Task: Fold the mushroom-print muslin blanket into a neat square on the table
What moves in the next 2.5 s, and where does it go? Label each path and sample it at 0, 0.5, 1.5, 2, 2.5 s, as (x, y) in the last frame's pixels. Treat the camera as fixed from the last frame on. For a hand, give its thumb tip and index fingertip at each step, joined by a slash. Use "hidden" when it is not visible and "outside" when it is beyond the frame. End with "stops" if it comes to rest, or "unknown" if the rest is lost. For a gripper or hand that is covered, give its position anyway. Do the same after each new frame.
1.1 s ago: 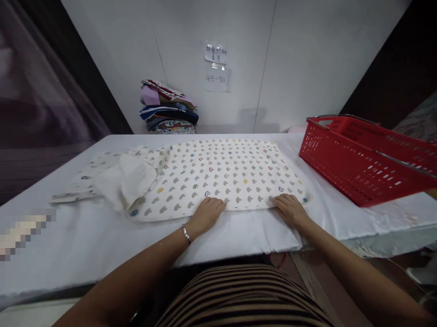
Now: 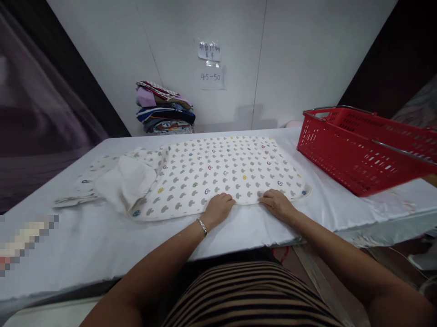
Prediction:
white mushroom-print muslin blanket: (210, 173) (207, 175) (204, 170) stops
left hand: (231, 202)/(232, 205) (230, 207)/(231, 208) (233, 206)/(240, 205) stops
right hand: (262, 201)/(258, 202) (264, 204)/(259, 204) (314, 184)/(311, 186) (307, 190)/(309, 192) (306, 193)/(312, 199)

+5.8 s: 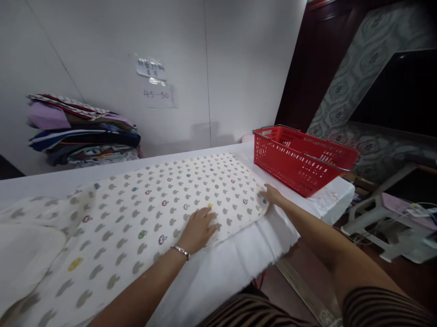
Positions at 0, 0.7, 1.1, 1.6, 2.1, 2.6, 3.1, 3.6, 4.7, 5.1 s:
white mushroom-print muslin blanket: (156, 209) (158, 212) (165, 215) (167, 215) (166, 212) (168, 210) (165, 213) (160, 213) (174, 203) (191, 202)
left hand: (216, 225)/(216, 216) (221, 243)/(220, 226) (203, 237)/(200, 221) (162, 220)/(156, 211) (152, 220)/(147, 210) (136, 220)/(131, 211) (17, 261)/outside (96, 235)/(104, 226) (49, 226)/(56, 223) unknown
right hand: (259, 192)/(264, 185) (267, 200)/(268, 193) (244, 207)/(242, 198) (243, 202)/(239, 195) (176, 171)/(179, 166) (180, 187)/(180, 180) (185, 199)/(181, 192) unknown

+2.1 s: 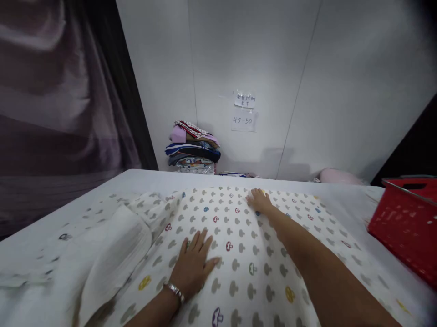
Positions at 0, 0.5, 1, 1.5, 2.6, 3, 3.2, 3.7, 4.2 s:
white mushroom-print muslin blanket: (229, 250) (231, 249) (228, 253) (227, 259) (243, 251) (264, 262) (271, 273) (269, 270) (268, 275)
left hand: (215, 258)/(213, 238) (203, 251)/(201, 234) (129, 243)/(110, 234) (171, 252)/(179, 243) (152, 221)/(156, 219) unknown
right hand: (248, 199)/(250, 193) (248, 222)/(249, 211) (251, 241)/(246, 226) unknown

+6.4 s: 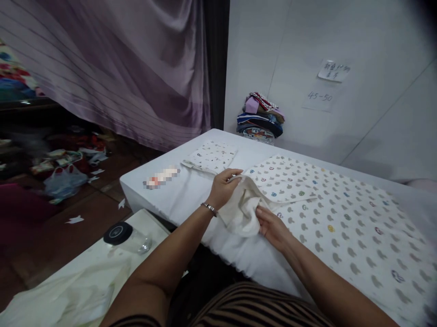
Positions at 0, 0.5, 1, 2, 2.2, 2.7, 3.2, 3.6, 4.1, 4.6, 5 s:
white mushroom-print muslin blanket: (321, 211) (322, 216) (323, 220) (325, 224) (324, 222) (327, 215) (312, 205) (297, 199) (258, 176) (239, 175) (239, 176)
left hand: (240, 179)/(243, 173) (244, 214)/(247, 211) (232, 228)/(234, 228) (241, 234)/(249, 224) (240, 235)/(248, 222) (229, 200)/(235, 196) (227, 185)/(232, 181) (215, 163)/(215, 161) (186, 155)/(185, 153) (180, 168)/(180, 167) (180, 169)/(181, 166)
right hand: (258, 208)/(254, 204) (249, 237)/(251, 239) (231, 252)/(236, 246) (240, 236)/(242, 241) (241, 238)/(240, 239) (263, 213)/(262, 207) (311, 193)/(318, 194) (316, 162)/(315, 161) (270, 111)/(271, 110) (235, 122)/(236, 121) (224, 146)/(224, 146)

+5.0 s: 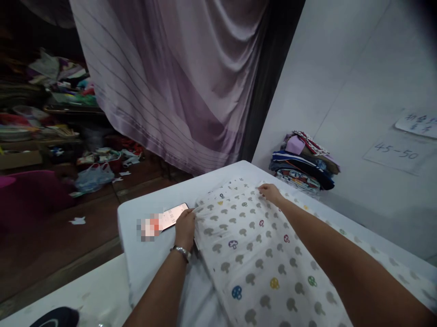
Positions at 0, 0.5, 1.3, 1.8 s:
right hand: (259, 190)/(257, 190) (250, 194)/(247, 192) (243, 196)/(241, 191) (246, 193)/(250, 189)

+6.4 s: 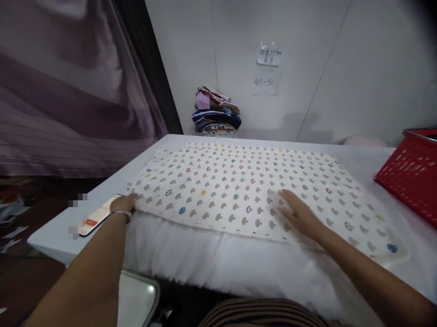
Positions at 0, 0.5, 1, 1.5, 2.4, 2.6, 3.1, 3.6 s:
white mushroom-print muslin blanket: (249, 186) (252, 185) (275, 189) (288, 185) (293, 187) (292, 185) (302, 188) (301, 192)
right hand: (283, 206)/(282, 192) (233, 214)/(233, 197) (245, 196)/(242, 189) (326, 199)/(314, 204) (328, 220)/(324, 212) (339, 209)/(335, 201) (386, 237)/(382, 228) (399, 239)/(400, 237)

